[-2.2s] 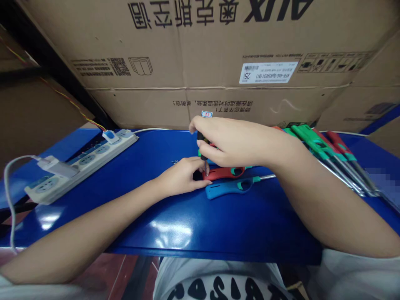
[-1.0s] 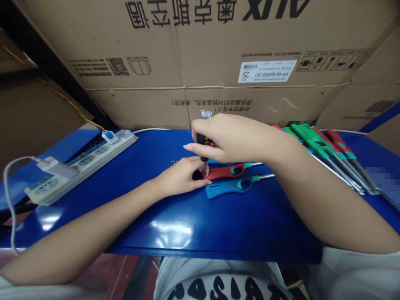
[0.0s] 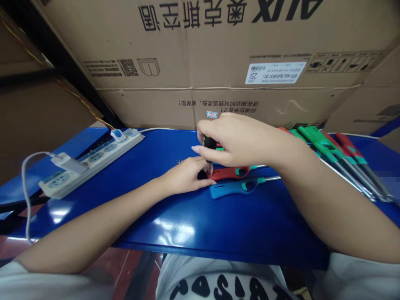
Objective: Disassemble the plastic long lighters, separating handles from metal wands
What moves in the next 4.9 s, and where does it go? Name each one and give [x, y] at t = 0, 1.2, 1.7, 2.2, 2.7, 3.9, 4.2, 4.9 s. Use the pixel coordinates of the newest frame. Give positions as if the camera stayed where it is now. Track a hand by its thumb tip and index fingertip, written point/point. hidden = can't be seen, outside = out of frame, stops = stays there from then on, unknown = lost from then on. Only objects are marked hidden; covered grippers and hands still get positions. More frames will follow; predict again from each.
black and yellow screwdriver: [210, 146] [212, 146] [213, 146] [226, 126] [216, 136] [209, 138] [207, 138] [209, 141]
red long lighter: [235, 172] [235, 173] [235, 172] [235, 173] [238, 181] stops
left hand: [215, 182]/[211, 176] [215, 182]/[211, 176] [215, 182]/[211, 176] [214, 175]/[212, 176] [214, 174]/[208, 176] [181, 152]/[175, 159] [203, 167]/[207, 158] [210, 175]/[211, 168]
right hand: [200, 146]/[203, 143] [206, 144]/[201, 142] [204, 146]/[203, 141] [224, 127]/[222, 128] [214, 131]/[211, 126] [203, 132]/[204, 131] [198, 135]/[202, 131] [206, 141]/[200, 136]

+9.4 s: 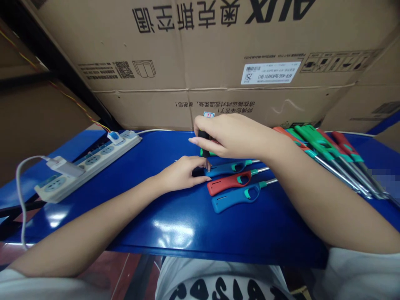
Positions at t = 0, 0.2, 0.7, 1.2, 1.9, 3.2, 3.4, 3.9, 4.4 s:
black and yellow screwdriver: [205, 142] [206, 142] [207, 142] [205, 140] [210, 141] [271, 145] [259, 173] [257, 178] [256, 182]
blue long lighter: [241, 195] [241, 195] [241, 195] [241, 195] [241, 195] [241, 195] [241, 195] [244, 206] [240, 198]
right hand: [197, 141]/[198, 137] [197, 142]/[200, 139] [200, 142]/[199, 140] [199, 141]/[196, 135] [203, 140]/[200, 136] [256, 149]/[262, 153] [247, 178]/[240, 171] [257, 196]/[245, 179] [252, 194]/[251, 188]

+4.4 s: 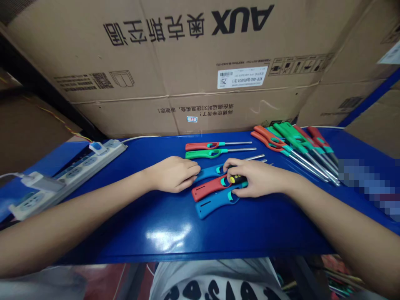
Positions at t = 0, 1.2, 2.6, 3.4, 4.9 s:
black and yellow screwdriver: [238, 180] [241, 188] [297, 134] [218, 140] [181, 140]
blue long lighter: [224, 197] [222, 193] [280, 134] [276, 136] [276, 136]
red long lighter: [216, 185] [214, 182] [288, 128] [290, 135] [290, 135]
blue long lighter: [213, 171] [218, 169] [297, 125] [299, 135] [299, 135]
green long lighter: [209, 154] [209, 154] [213, 153] [216, 177] [214, 177]
red long lighter: [208, 146] [208, 146] [211, 145] [213, 166] [210, 166]
left hand: [196, 178]/[192, 180] [166, 157]/[157, 163] [200, 157]/[206, 145] [206, 184]/[202, 156] [188, 177]/[192, 171]
right hand: [235, 193]/[234, 186] [237, 190]/[237, 190] [285, 137]/[297, 140] [203, 130]/[213, 144] [169, 129]/[175, 132]

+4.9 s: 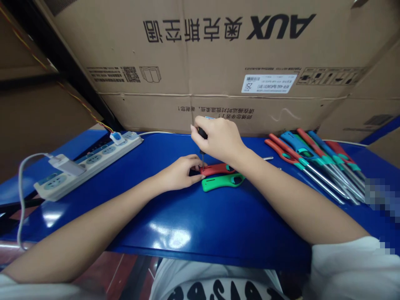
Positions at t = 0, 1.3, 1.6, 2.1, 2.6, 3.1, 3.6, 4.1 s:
black and yellow screwdriver: [202, 139] [206, 146] [205, 144] [207, 145] [207, 146] [203, 146] [205, 142] [204, 143]
right hand: [193, 127]/[197, 130] [202, 139]/[198, 141] [204, 139]/[197, 136] [202, 139]/[199, 139] [201, 136]/[205, 136] [192, 145]/[198, 142] [201, 139]/[201, 135] [201, 137]/[198, 137]

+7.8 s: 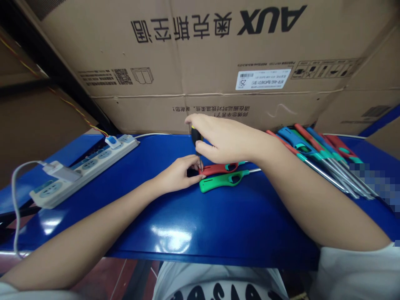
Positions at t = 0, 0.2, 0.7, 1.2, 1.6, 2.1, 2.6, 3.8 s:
black and yellow screwdriver: [197, 142] [200, 142] [199, 143] [207, 147] [199, 151] [200, 154] [199, 154] [198, 159]
left hand: [205, 175]/[202, 172] [205, 176]/[203, 172] [205, 176]/[202, 172] [203, 171]/[202, 172] [202, 169]/[202, 170] [177, 158]/[172, 166] [175, 160]/[172, 166] [209, 193]/[200, 185]
right hand: [196, 141]/[191, 134] [197, 138]/[195, 136] [193, 145]/[193, 138] [202, 147]/[204, 146] [191, 154]/[194, 149] [190, 155]/[197, 149] [189, 155]/[195, 149] [180, 157]/[192, 150]

